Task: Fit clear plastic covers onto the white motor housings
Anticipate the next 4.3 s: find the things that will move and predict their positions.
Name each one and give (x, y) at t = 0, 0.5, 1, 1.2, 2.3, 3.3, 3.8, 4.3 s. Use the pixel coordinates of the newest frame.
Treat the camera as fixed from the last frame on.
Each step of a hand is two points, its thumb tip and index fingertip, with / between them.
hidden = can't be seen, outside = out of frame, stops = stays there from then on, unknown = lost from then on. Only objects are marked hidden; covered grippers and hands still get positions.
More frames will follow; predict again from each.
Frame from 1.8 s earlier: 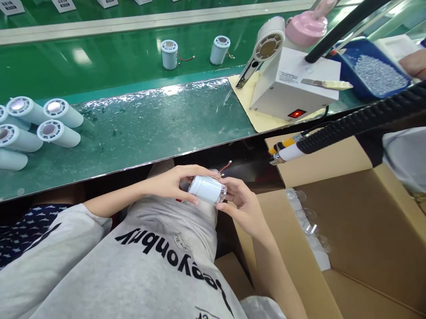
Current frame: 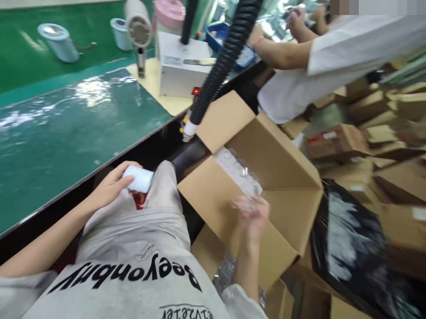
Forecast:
pale blue-white motor housing: (138, 179) (136, 181) (133, 183) (133, 174) (133, 180) (127, 198) (137, 199) (131, 201)
clear plastic cover: hidden hidden hidden hidden hidden (152, 194) (150, 197) (145, 201)
right hand: (256, 204)/(252, 200) (294, 209)/(289, 208) (218, 145)/(219, 145) (238, 141)/(235, 147) (213, 157)/(216, 156) (143, 202)/(144, 199) (148, 189)/(156, 197) (144, 213)/(139, 191)

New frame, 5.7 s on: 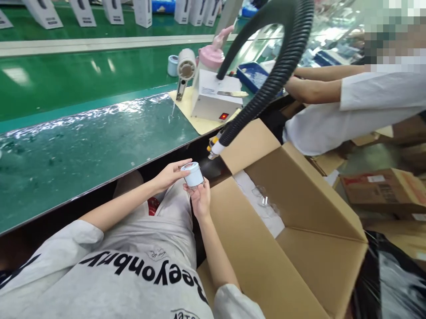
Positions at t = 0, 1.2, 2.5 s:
pale blue-white motor housing: (192, 174) (179, 210) (176, 203)
clear plastic cover: (195, 184) (190, 214) (185, 207)
left hand: (192, 172)/(195, 160) (173, 226)/(190, 200) (165, 219)/(180, 187)
right hand: (199, 182)/(198, 177) (195, 195)/(183, 216) (182, 213)/(178, 193)

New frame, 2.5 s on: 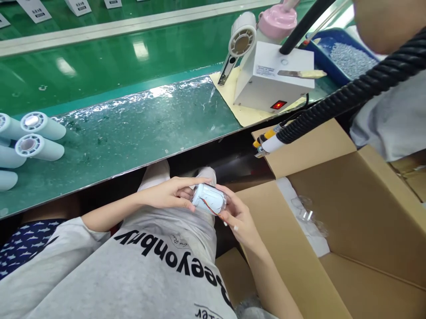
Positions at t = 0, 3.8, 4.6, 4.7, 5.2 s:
pale blue-white motor housing: (208, 198) (165, 51) stops
pale blue-white motor housing: (43, 126) (120, 138) (192, 184) (195, 188) (201, 177)
clear plastic cover: hidden hidden (208, 188) (209, 192) (217, 183)
left hand: (196, 213)/(214, 182) (112, 125)/(129, 137) (199, 204)/(204, 174) (197, 205)/(206, 176) (200, 197)/(209, 164)

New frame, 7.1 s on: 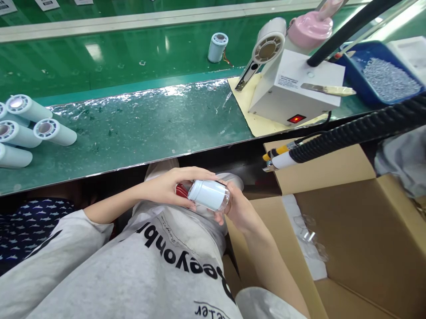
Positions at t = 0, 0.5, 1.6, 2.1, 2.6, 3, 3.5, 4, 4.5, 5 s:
pale blue-white motor housing: (208, 194) (205, 188) (216, 193) (214, 178) (221, 184) (195, 181) (195, 174) (192, 181) (200, 192) (198, 184)
clear plastic cover: (218, 201) (217, 192) (227, 204) outside hidden hidden hidden hidden hidden hidden
clear plastic cover: hidden hidden hidden hidden hidden hidden hidden hidden (223, 187) (212, 190)
left hand: (197, 211)/(222, 180) (200, 205)/(214, 173) (211, 205)/(220, 177) (221, 166)/(220, 177) (229, 174)/(232, 183) (202, 170)/(203, 177) (197, 167)/(199, 169) (194, 164)/(193, 175) (212, 183)/(210, 187) (202, 200)/(209, 177)
right hand: (226, 178)/(210, 191) (215, 212)/(215, 179) (213, 212)/(230, 194) outside outside (274, 213)/(276, 213) unknown

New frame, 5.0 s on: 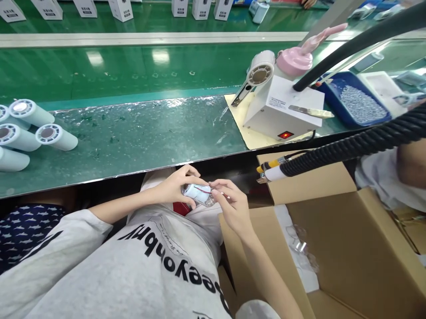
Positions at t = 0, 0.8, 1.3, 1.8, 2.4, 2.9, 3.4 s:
pale blue-white motor housing: (197, 192) (198, 195) (198, 199) (200, 201) (200, 203) (228, 191) (235, 190)
clear plastic cover: (210, 199) (211, 203) (212, 203) (212, 205) (210, 210) (233, 202) (243, 199)
left hand: (201, 209)/(207, 186) (195, 213)/(210, 184) (193, 219)/(212, 189) (192, 220)/(214, 190) (191, 221)/(214, 189) (223, 203)/(237, 176) (229, 202)/(245, 180)
right hand: (210, 189)/(210, 203) (202, 212)/(207, 193) (207, 212)/(209, 192) (213, 205)/(210, 192) (218, 192)/(205, 200) (240, 184)/(220, 190) (248, 179)/(229, 190)

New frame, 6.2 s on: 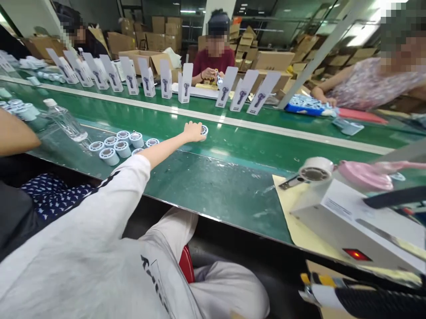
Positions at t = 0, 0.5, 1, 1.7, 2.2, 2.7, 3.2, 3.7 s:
pale blue-white motor housing: (152, 144) (154, 147) (195, 187) (218, 243) (221, 250) (222, 258) (222, 262) (223, 264)
clear plastic cover: hidden hidden (258, 301) (228, 263) (232, 269) (235, 275) (234, 276) (230, 281)
left hand: (205, 140)/(201, 132) (172, 146)/(159, 140) (198, 183)/(200, 188) (220, 261)/(229, 244) (217, 266)/(234, 245) (211, 274)/(239, 256) (210, 276)/(240, 259) (207, 277)/(240, 260)

